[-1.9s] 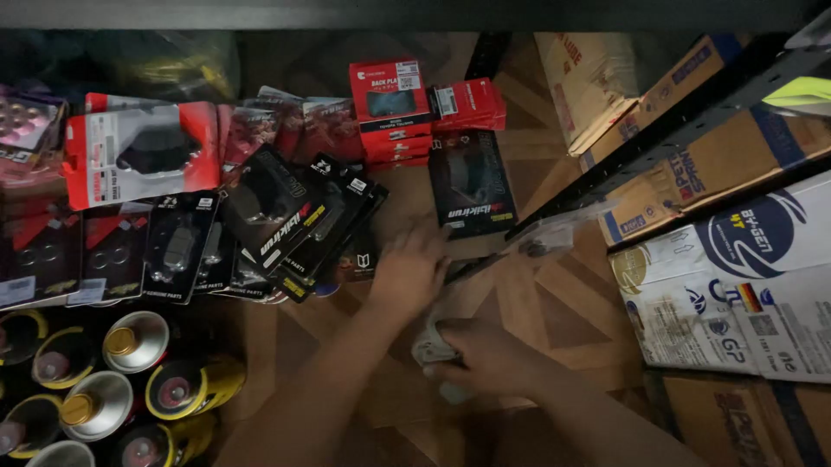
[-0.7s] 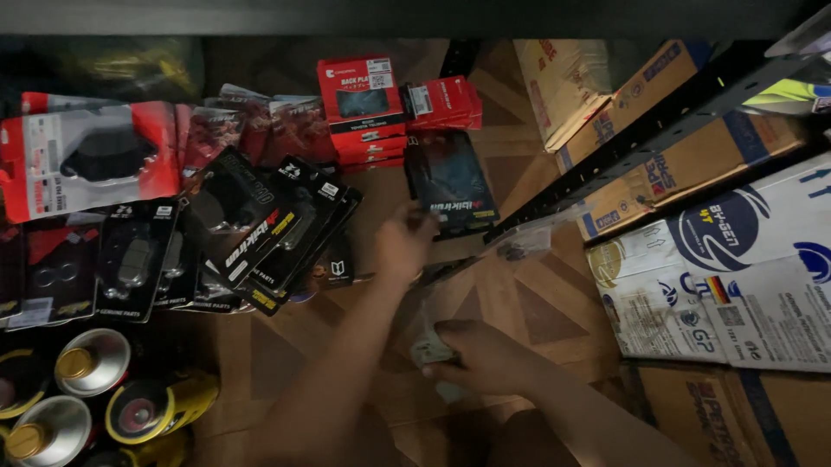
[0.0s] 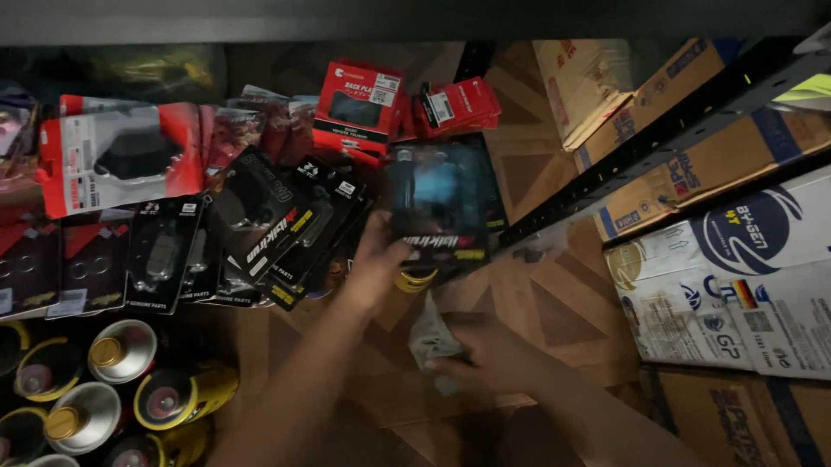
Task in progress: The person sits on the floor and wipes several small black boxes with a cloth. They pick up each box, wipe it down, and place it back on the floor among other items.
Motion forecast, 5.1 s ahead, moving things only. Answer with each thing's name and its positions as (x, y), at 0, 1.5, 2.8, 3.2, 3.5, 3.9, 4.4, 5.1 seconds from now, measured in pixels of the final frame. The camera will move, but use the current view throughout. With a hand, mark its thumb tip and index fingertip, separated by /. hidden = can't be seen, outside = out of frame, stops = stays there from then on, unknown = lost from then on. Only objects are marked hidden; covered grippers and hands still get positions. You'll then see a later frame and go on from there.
grey cloth: (432, 340) (384, 310) (384, 333) (454, 301) (449, 300) (423, 313) (407, 344) (374, 351)
black brake pad pack with red and yellow logo: (438, 208) (378, 238) (363, 228) (416, 263) (403, 273) (387, 252) (373, 270) (360, 258)
left hand: (407, 247)/(405, 216) (318, 286)/(349, 240) (330, 260)/(331, 235) (392, 289)/(386, 256) (403, 307)/(404, 280) (363, 283)/(359, 253) (352, 300)/(331, 225) (311, 277)/(381, 290)
right hand: (431, 367)/(427, 343) (389, 356)/(383, 330) (418, 340)/(422, 313) (480, 271)/(477, 223) (432, 315)/(425, 260) (440, 307)/(445, 230) (418, 338)/(419, 286) (357, 373)/(366, 306)

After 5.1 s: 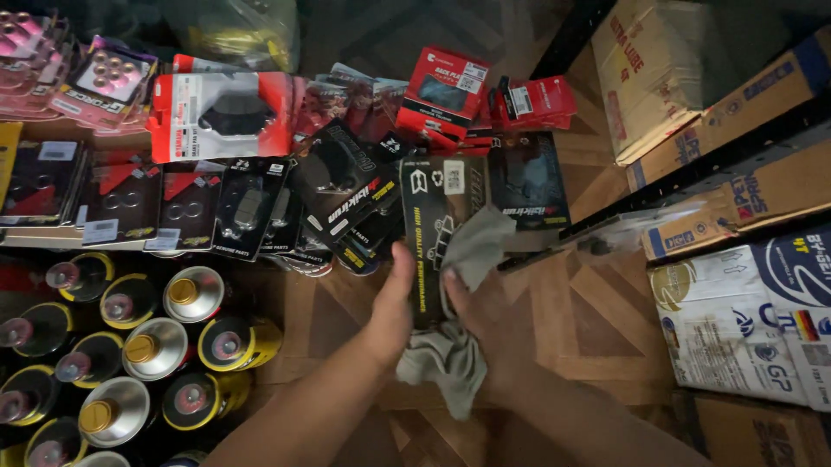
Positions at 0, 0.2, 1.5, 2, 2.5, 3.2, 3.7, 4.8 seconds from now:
grey cloth: (454, 318) (472, 316) (497, 322) (508, 323) (466, 382) (477, 379) (485, 375) (486, 379)
black brake pad pack with red and yellow logo: (441, 233) (471, 232) (448, 258) (471, 285) (358, 174) (358, 161) (320, 182) (320, 182)
left hand: (391, 246)/(455, 267) (439, 276)/(480, 313) (404, 271)/(461, 268) (482, 286)/(493, 259) (383, 225)/(364, 176) (389, 197)/(362, 129) (459, 230)/(457, 211) (493, 195)/(492, 190)
right hand: (433, 338)/(454, 274) (449, 320)/(469, 259) (502, 251)/(488, 253) (539, 281)/(502, 233) (481, 363)/(436, 333) (491, 373)/(448, 347) (500, 376)/(457, 345) (508, 379)/(459, 347)

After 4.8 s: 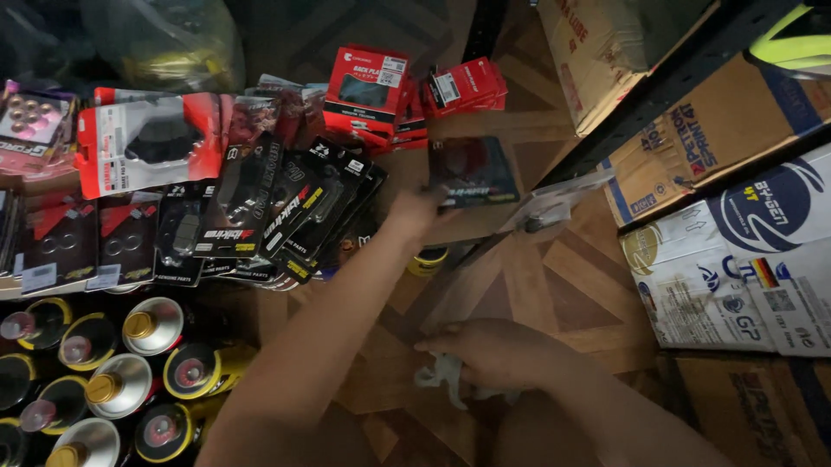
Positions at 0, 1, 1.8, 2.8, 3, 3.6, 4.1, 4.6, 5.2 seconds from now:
grey cloth: (445, 376) (423, 267) (422, 251) (467, 282) (457, 276) (457, 274) (450, 244) (480, 253) (410, 421)
black brake pad pack with red and yellow logo: (473, 173) (437, 196) (446, 218) (357, 218) (388, 227) (411, 288) (398, 297) (402, 265) (442, 233)
left hand: (445, 188)/(446, 182) (413, 295)/(414, 233) (413, 329)/(430, 277) (331, 237)/(339, 209) (354, 243)/(348, 208) (383, 275)/(423, 254) (398, 284)/(417, 251) (372, 275)/(360, 224) (418, 246)/(426, 227)
right hand: (466, 373)/(417, 346) (472, 290)/(485, 215) (428, 296)/(408, 254) (513, 234)/(501, 209) (446, 278)/(450, 252) (468, 245)/(480, 213) (447, 274)/(456, 234) (466, 276)/(468, 256) (449, 414)/(416, 389)

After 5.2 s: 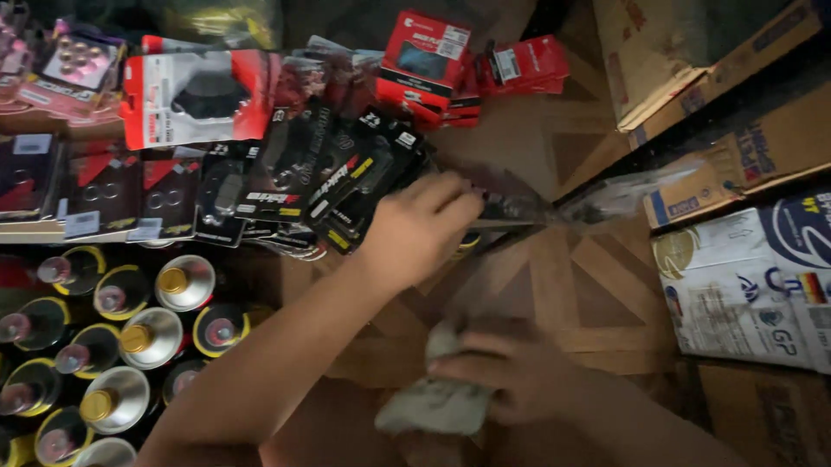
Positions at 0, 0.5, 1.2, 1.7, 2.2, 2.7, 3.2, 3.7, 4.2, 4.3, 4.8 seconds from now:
grey cloth: (438, 393) (445, 375) (440, 376) (438, 378) (441, 375) (440, 377) (442, 378) (461, 320) (371, 331) (371, 333) (388, 340)
black brake pad pack with red and yellow logo: (500, 205) (512, 160) (509, 159) (524, 146) (515, 146) (516, 150) (517, 147) (504, 152) stops
left hand: (461, 221)/(475, 201) (486, 198)/(503, 181) (465, 204)/(484, 178) (492, 193)/(512, 178) (488, 193)/(496, 181) (491, 200)/(493, 180) (499, 194)/(494, 175) (462, 237)/(489, 246) (376, 322)/(380, 290) (374, 323)/(370, 289) (392, 347)/(387, 299)
right hand: (475, 391)/(446, 362) (485, 383)/(442, 353) (477, 386)/(434, 358) (476, 384)/(435, 355) (476, 381)/(436, 351) (472, 385)/(435, 354) (471, 381)/(435, 354) (486, 330)/(476, 282) (395, 213)/(388, 188) (330, 216)/(329, 180) (302, 215)/(282, 190)

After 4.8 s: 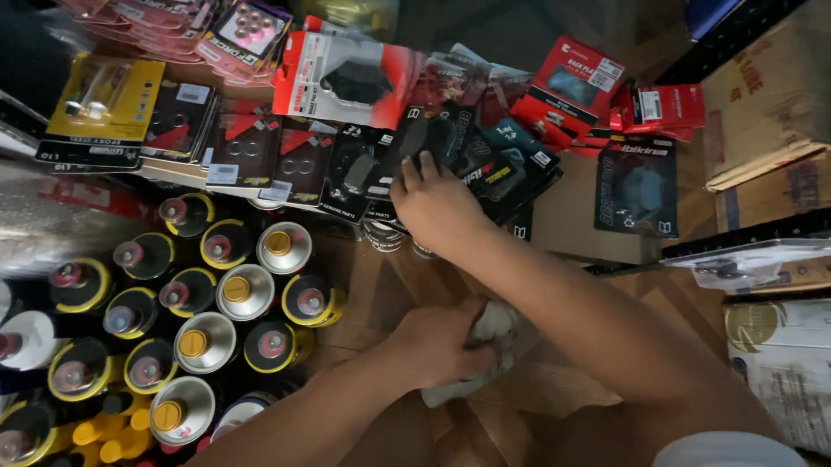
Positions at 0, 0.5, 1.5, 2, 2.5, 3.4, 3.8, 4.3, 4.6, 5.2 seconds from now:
grey cloth: (483, 348) (488, 353) (503, 370) (504, 375) (501, 383) (503, 393) stops
black brake pad pack with red and yellow logo: (422, 147) (583, 142) (562, 208) (562, 210) (570, 202) hidden hidden hidden hidden hidden
black brake pad pack with red and yellow logo: (474, 166) (474, 166) (474, 166) (474, 166) (474, 166) (531, 173) (585, 203) (579, 204) (576, 202) (573, 207)
black brake pad pack with white lettering: (504, 171) (504, 171) (504, 171) (504, 171) (504, 171) (504, 171) (504, 171) (504, 171) (504, 171) (480, 178)
left hand: (492, 357)/(484, 306) (503, 363)/(494, 316) (513, 385)/(508, 334) (507, 393)/(511, 343) (505, 400)/(510, 346) (495, 417)/(509, 364) (493, 409)/(511, 358) (489, 414)/(504, 367) (492, 416)/(504, 370) (490, 415)/(510, 365)
right hand: (413, 204)/(402, 176) (631, 186)/(626, 153) (577, 270)/(554, 253) (565, 274)/(549, 252) (540, 256)/(552, 229) (532, 233)/(567, 166) (580, 234)/(619, 201) (524, 245)/(565, 207) (541, 241)/(558, 207) (443, 225)/(491, 142)

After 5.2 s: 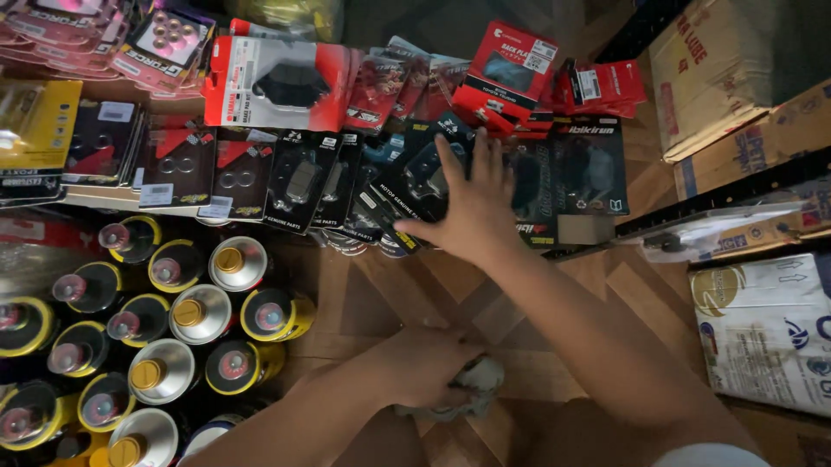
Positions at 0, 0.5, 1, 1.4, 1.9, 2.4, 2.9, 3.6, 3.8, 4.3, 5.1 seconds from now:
black brake pad pack with white lettering: (428, 173) (428, 180) (520, 199) (517, 201) (519, 195) (542, 192) (576, 169) (581, 160) (587, 159) stops
black brake pad pack with white lettering: hidden hidden (437, 172) (437, 172) (437, 172) (437, 172) (437, 172) (437, 172) (437, 172) (432, 166) (523, 190)
left hand: (466, 405)/(482, 353) (463, 403)/(478, 355) (464, 403)/(480, 356) (469, 406)/(477, 355) (464, 409)/(478, 359) (463, 409)/(481, 359) (462, 413)/(476, 362) (462, 415)/(475, 369) (461, 415)/(480, 368) (457, 418)/(476, 372) (459, 412)/(473, 372)
right hand: (400, 223)/(437, 135) (428, 229)/(430, 151) (517, 239)/(530, 150) (519, 257)/(494, 188) (516, 240)/(495, 183) (545, 242)/(523, 163) (586, 223)/(548, 140) (584, 196)/(562, 150) (544, 194)/(546, 150) (414, 188)/(455, 129) (524, 217)/(526, 152)

